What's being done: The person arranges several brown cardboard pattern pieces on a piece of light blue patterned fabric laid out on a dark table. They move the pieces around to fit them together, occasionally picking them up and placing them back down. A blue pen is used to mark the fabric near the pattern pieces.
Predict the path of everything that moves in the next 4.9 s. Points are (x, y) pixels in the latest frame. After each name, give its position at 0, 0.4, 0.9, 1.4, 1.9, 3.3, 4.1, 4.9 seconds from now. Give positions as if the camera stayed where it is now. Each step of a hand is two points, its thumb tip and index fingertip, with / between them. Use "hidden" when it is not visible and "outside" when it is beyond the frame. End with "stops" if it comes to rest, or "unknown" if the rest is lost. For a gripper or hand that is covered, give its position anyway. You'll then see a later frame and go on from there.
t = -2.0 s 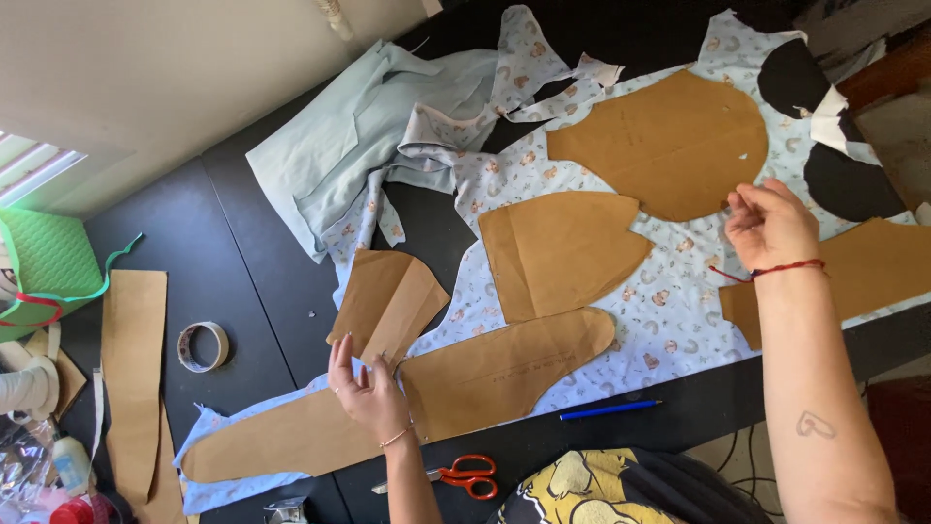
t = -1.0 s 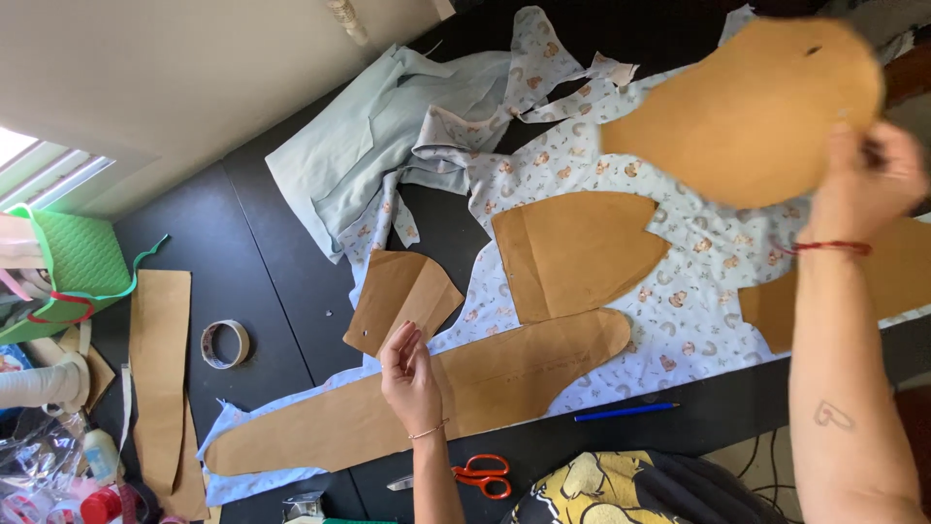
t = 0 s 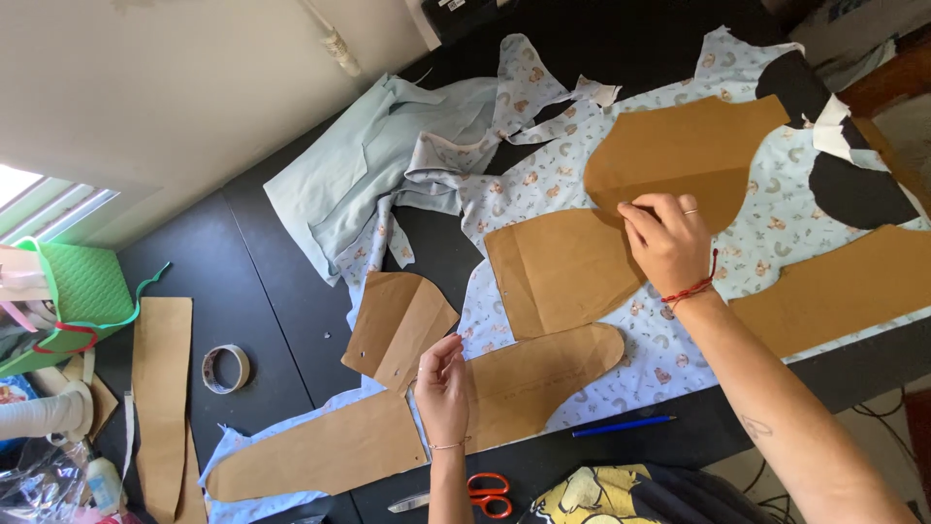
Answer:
large rounded cardboard pattern piece with narrow neck: (678, 163) (660, 169) (701, 150) (702, 173) (694, 151) (672, 156) stops
left hand: (455, 359)/(456, 341) (453, 365)/(454, 346) (461, 361)/(460, 344) (464, 360)/(463, 343) (461, 361)/(462, 345) (489, 341)/(496, 328) (503, 329)/(502, 312) (499, 332)/(497, 309)
right hand: (634, 205)/(621, 211) (613, 222)/(604, 230) (755, 183)/(751, 184) (766, 198)/(781, 183) (757, 176)/(793, 161) (701, 230)/(704, 220) (648, 265)/(648, 253) (644, 261)/(647, 246)

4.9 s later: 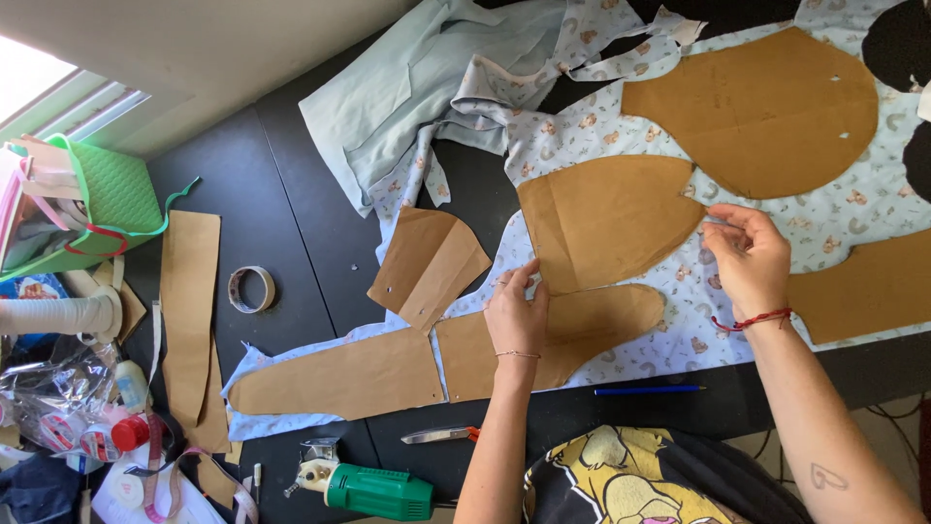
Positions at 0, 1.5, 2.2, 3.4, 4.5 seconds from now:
notched dome-shaped cardboard pattern piece: (607, 221) (614, 216) (614, 216) (641, 209) (628, 225)
left hand: (539, 286)/(539, 262) (545, 287)/(546, 263) (541, 281)/(541, 257) (678, 315)/(669, 300) (537, 282)/(533, 262)
right hand: (710, 228)/(716, 211) (713, 226)/(728, 204) (713, 226)/(729, 203) (676, 264)/(685, 215) (725, 253)/(723, 234)

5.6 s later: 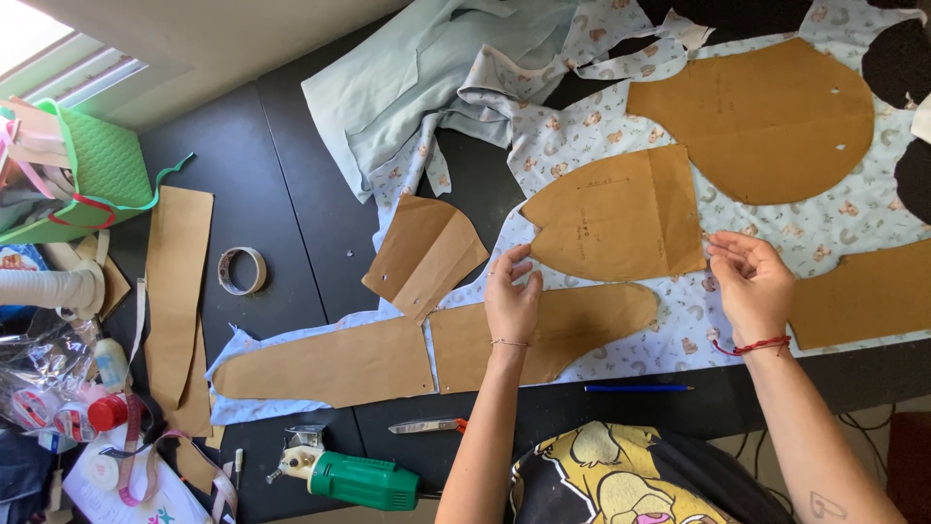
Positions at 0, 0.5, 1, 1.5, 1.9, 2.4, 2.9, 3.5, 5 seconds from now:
notched dome-shaped cardboard pattern piece: (617, 215) (625, 218) (621, 220) (620, 219) (621, 216) (629, 219) (624, 219) (695, 201) (625, 217)
right hand: (718, 259)/(719, 239) (717, 259)/(727, 239) (721, 264)/(726, 241) (722, 263)/(727, 241) (719, 263)/(724, 240) (720, 260)/(728, 241) (717, 260)/(727, 240) (771, 238)/(787, 224) (713, 239)/(717, 223)

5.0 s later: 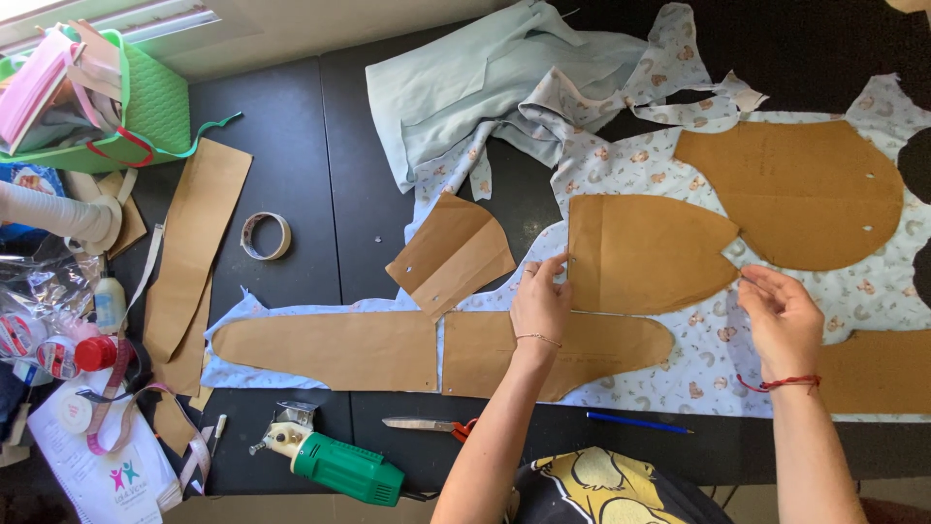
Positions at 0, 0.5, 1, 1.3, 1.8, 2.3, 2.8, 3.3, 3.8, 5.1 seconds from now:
long narrow tapered cardboard pattern piece: (330, 349) (330, 349) (330, 349) (330, 349) (330, 349) (330, 349) (330, 349) (330, 349) (330, 349) (283, 364)
light blue patterned fabric: (704, 323) (704, 323) (704, 323) (704, 323) (704, 323) (704, 323) (704, 323) (704, 323) (704, 323) (338, 311)
left hand: (557, 290)/(565, 260) (564, 285)/(569, 261) (563, 289)/(569, 264) (562, 290)/(569, 264) (564, 289)/(567, 263) (512, 362)/(515, 358) (431, 413)/(431, 390) (440, 395)/(427, 367) (255, 426)/(241, 411) (149, 343)/(150, 344)
right hand: (743, 286)/(748, 271) (746, 287)/(758, 269) (744, 286)/(762, 265) (746, 284)/(763, 264) (743, 288)/(763, 263) (709, 335)/(713, 320) (689, 347)/(688, 335) unknown

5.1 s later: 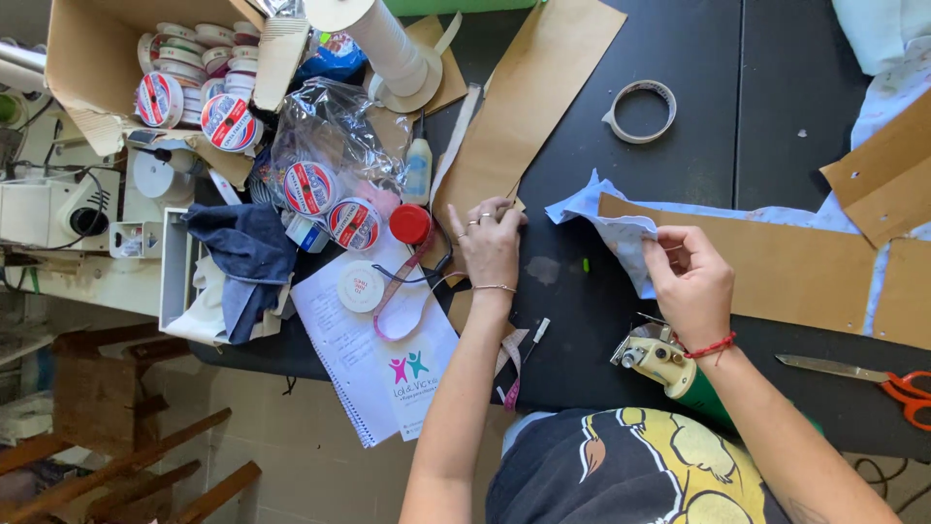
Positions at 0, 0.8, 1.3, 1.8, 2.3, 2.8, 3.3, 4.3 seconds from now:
long narrow tapered cardboard pattern piece: (745, 265) (743, 256) (720, 250) (709, 258) (709, 262) (706, 262) (707, 262) (713, 257)
light blue patterned fabric: (756, 218) (763, 217) (773, 217) (792, 221) stops
left hand: (519, 221)/(525, 221) (562, 210)/(596, 239) (526, 192)/(525, 157) (552, 250)/(549, 249) (543, 239)/(545, 226) (532, 224)/(545, 214) (544, 227)/(549, 220) (695, 285)/(687, 273)
right hand: (649, 240)/(651, 235) (641, 251)/(645, 244) (693, 278)/(685, 266) (883, 295)/(897, 284) (871, 297)/(880, 291) (869, 301)/(879, 291) (869, 298)/(878, 290) outside

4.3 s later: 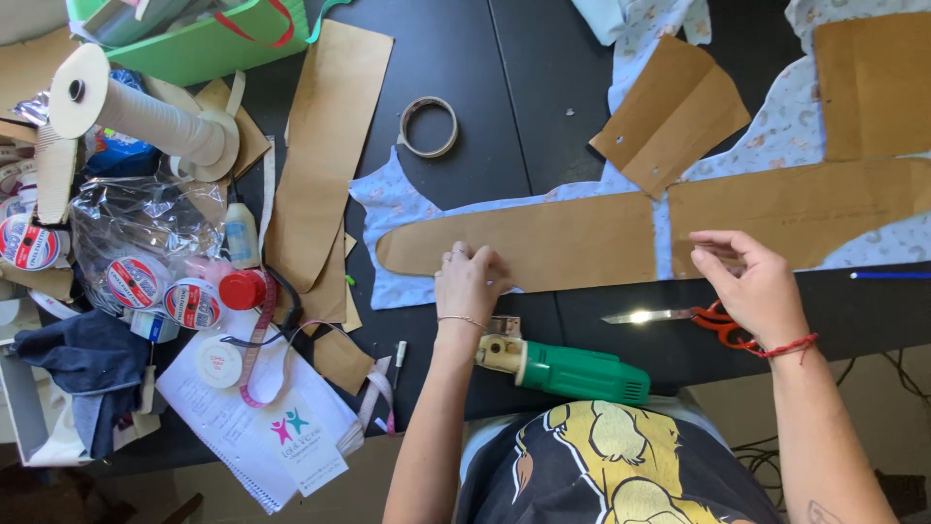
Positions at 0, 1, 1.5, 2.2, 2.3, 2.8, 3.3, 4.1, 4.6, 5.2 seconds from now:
long cardboard pattern piece with curved rounded tip: (797, 213) (764, 217) (771, 218) (786, 218) stops
left hand: (509, 277)/(496, 269) (655, 251)/(662, 234) (671, 254)/(660, 233) (720, 242)/(721, 220) (785, 214)/(788, 200) (887, 156)/(872, 126) (889, 129)/(876, 101) (862, 136)/(868, 99) stops
right hand: (701, 253)/(696, 240) (922, 196)/outside (921, 194)/outside outside outside outside outside outside stops

